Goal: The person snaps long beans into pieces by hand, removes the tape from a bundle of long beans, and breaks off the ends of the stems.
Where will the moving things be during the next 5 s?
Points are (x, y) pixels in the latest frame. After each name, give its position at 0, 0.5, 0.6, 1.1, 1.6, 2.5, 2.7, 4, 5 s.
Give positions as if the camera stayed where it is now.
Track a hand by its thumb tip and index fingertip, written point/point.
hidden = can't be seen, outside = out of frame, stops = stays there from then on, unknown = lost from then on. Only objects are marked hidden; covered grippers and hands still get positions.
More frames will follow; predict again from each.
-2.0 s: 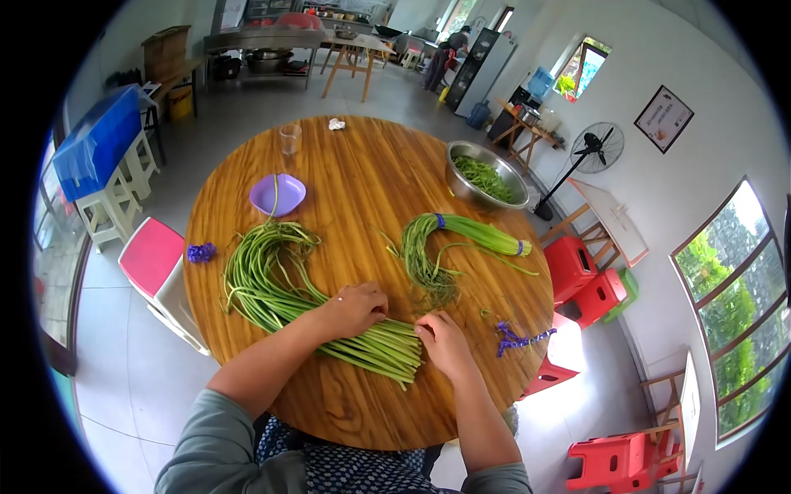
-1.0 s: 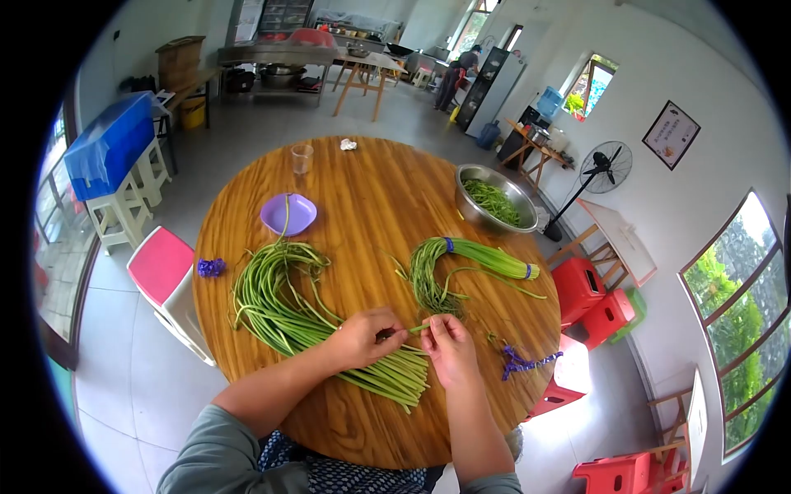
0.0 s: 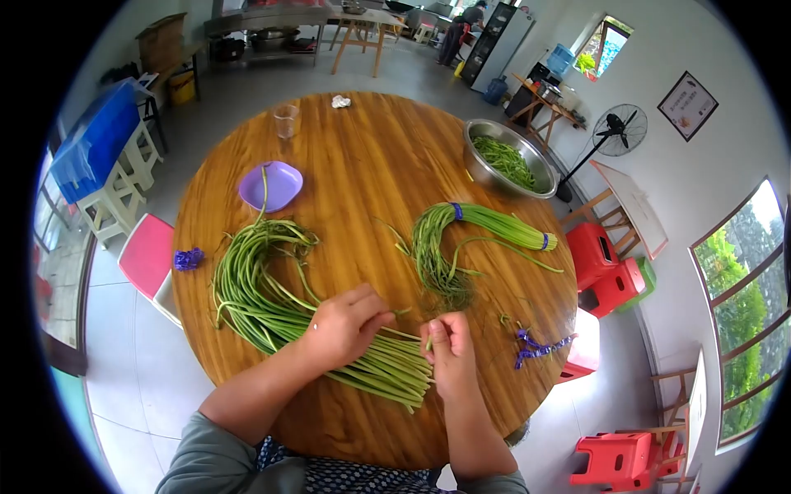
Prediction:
single long green bean: (319, 303) (332, 311) (326, 309) (334, 312) (307, 294) (321, 312) (325, 311) stops
left hand: (390, 324)/(388, 319) (396, 333)/(397, 327) (391, 325)/(390, 318) (396, 332)/(397, 325) (369, 290)/(372, 278) (397, 341)/(394, 330) (396, 340)/(394, 329) (388, 315)/(386, 299) (396, 321)/(392, 316)
right hand: (435, 322)/(433, 326) (416, 334)/(420, 330) (411, 336)/(417, 335) (414, 330)/(420, 326) (501, 342)/(501, 343) (416, 327)/(415, 322) (412, 323)/(414, 327) (475, 315)/(469, 317) (412, 336)/(412, 333)

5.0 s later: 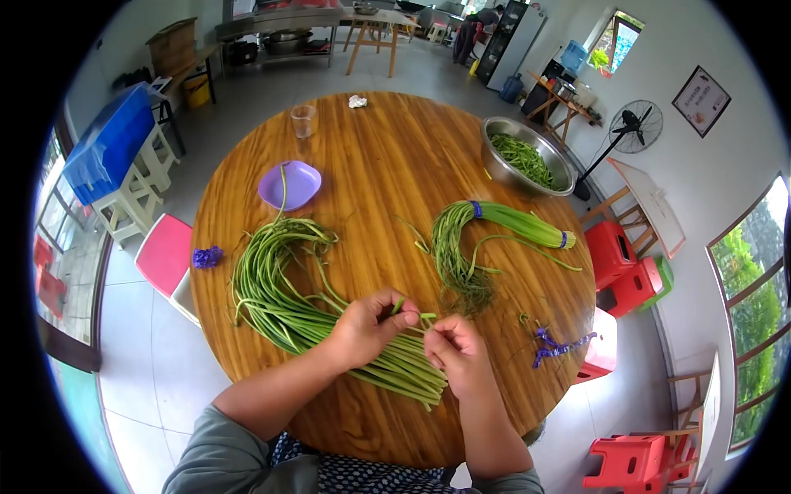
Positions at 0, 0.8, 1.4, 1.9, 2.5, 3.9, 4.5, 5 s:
left hand: (415, 317)/(411, 313) (420, 337)/(420, 331) (415, 335)/(413, 327) (417, 335)/(413, 327) (410, 327)/(409, 315) (393, 294)/(399, 279) (400, 318)/(415, 302) (412, 333)/(415, 323)
right hand: (431, 333)/(431, 330) (452, 324)/(447, 326) (443, 318)/(439, 320) (422, 335)/(420, 330) (452, 320)/(450, 319) (514, 306)/(510, 303) (513, 308)/(520, 309) (438, 319)/(434, 317)

